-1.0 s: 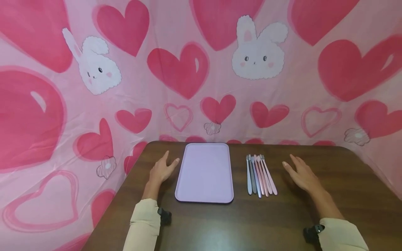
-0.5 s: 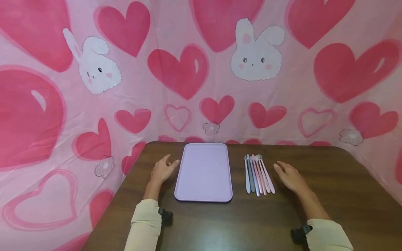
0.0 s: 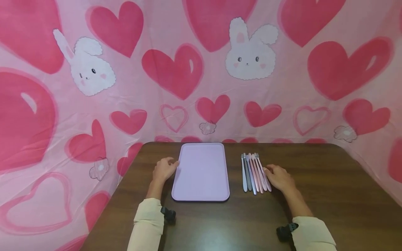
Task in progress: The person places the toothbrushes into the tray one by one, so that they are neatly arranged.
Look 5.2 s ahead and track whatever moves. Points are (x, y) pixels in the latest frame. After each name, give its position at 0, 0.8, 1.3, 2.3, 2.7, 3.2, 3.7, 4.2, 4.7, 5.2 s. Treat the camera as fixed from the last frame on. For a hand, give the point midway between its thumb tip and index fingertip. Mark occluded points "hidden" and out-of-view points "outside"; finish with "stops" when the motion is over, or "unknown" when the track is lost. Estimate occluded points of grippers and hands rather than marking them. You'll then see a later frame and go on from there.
light pink toothbrush with gray bristles: (264, 172) (264, 172) (265, 172) (266, 173) (266, 173) (266, 171) (264, 168) (256, 164) (248, 162) (238, 162)
left hand: (175, 162) (177, 169) stops
right hand: (268, 169) (267, 175) (267, 177) (268, 178) (268, 179) (269, 177) (266, 174) (258, 169) (249, 167) (240, 166)

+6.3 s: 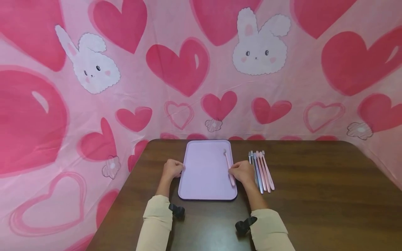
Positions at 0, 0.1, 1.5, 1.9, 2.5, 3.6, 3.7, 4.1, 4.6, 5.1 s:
right hand: (231, 171) (231, 171) (248, 162) (257, 162) (272, 170) (275, 176) (275, 177) stops

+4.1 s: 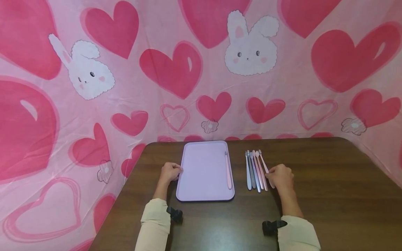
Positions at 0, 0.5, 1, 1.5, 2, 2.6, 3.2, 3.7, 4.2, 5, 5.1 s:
pale pink toothbrush with gray bristles: (266, 169) (267, 169) (267, 170) (268, 171) (268, 171) (265, 166) (255, 162) (246, 162) (237, 161) (224, 168) (221, 168)
right hand: (269, 176) (269, 177) (269, 177) (270, 177) (271, 178) (268, 173) (258, 169) (248, 167) (239, 167) (226, 172) (224, 173)

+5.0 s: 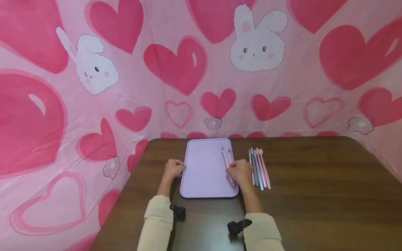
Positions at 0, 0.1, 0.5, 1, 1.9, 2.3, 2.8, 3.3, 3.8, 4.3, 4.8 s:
right hand: (229, 170) (227, 171) (222, 174) (224, 175) (227, 166) (242, 162) (269, 160) (271, 170) (270, 174) stops

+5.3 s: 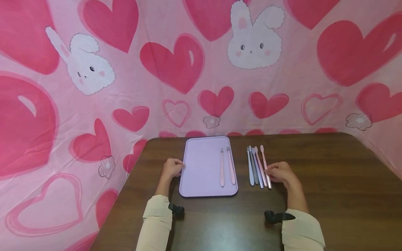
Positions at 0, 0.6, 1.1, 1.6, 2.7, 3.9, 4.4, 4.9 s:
shiny pink toothbrush: (266, 167) (258, 162) (246, 162) (231, 162) (218, 167) stops
right hand: (268, 172) (260, 167) (248, 166) (233, 166) (218, 168) (236, 161) (252, 159) (266, 164)

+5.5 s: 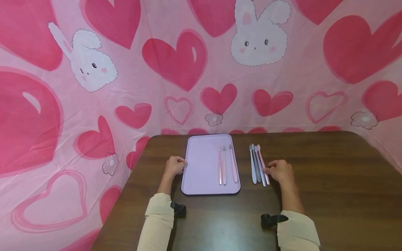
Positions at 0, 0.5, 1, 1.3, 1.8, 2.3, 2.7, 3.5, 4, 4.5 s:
shiny pink toothbrush: (263, 165) (266, 165) (268, 165) (268, 165) (267, 166) (268, 166) (266, 165) (261, 161) (256, 158) (251, 159)
right hand: (269, 169) (267, 170) (267, 170) (267, 170) (267, 170) (268, 171) (267, 171) (262, 166) (256, 165) (252, 165)

